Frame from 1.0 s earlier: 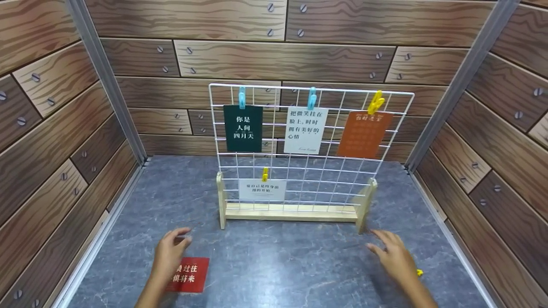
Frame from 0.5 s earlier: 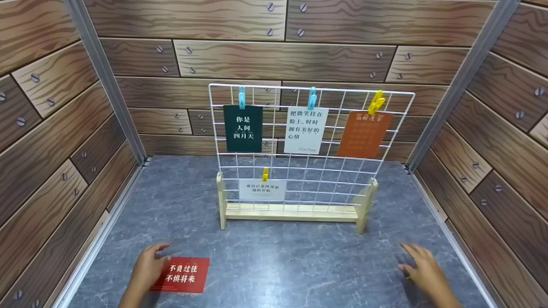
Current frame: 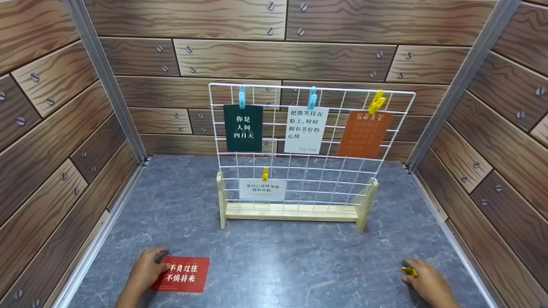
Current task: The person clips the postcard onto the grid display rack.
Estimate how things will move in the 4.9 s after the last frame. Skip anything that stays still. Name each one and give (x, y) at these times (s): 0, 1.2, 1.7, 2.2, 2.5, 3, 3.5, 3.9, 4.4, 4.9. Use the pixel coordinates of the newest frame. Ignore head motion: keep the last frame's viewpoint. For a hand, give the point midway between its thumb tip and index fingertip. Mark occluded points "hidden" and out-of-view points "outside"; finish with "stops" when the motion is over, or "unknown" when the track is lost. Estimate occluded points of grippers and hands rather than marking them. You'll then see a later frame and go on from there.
red postcard with white text: (181, 274) (183, 268) (192, 266) (208, 254) (217, 250) (231, 250) (258, 244) (284, 243) (303, 240) (315, 232)
small yellow clothespin: (410, 271) (407, 273) (407, 273) (399, 268) (392, 262) (374, 257) (367, 251) (365, 247) (358, 234) (351, 215)
left hand: (181, 258) (180, 261) (183, 254) (194, 245) (202, 241) (216, 243) (243, 239) (270, 234) (288, 229) (301, 221)
right hand: (406, 269) (401, 276) (401, 273) (395, 267) (390, 263) (374, 260) (368, 252) (365, 248) (360, 235) (356, 218)

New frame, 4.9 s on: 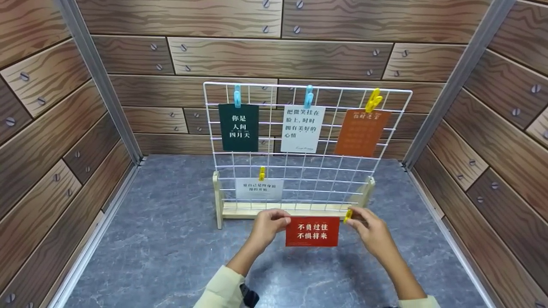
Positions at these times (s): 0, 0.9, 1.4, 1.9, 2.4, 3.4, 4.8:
red postcard with white text: (313, 231) (324, 203) (326, 193) stops
small yellow clothespin: (348, 215) (351, 191) (349, 186) (344, 184) (337, 180) (333, 179) (333, 176)
left hand: (298, 220) (312, 196) (317, 189) stops
right hand: (354, 217) (359, 192) (358, 187) (354, 185) (345, 181) (341, 181) (342, 178)

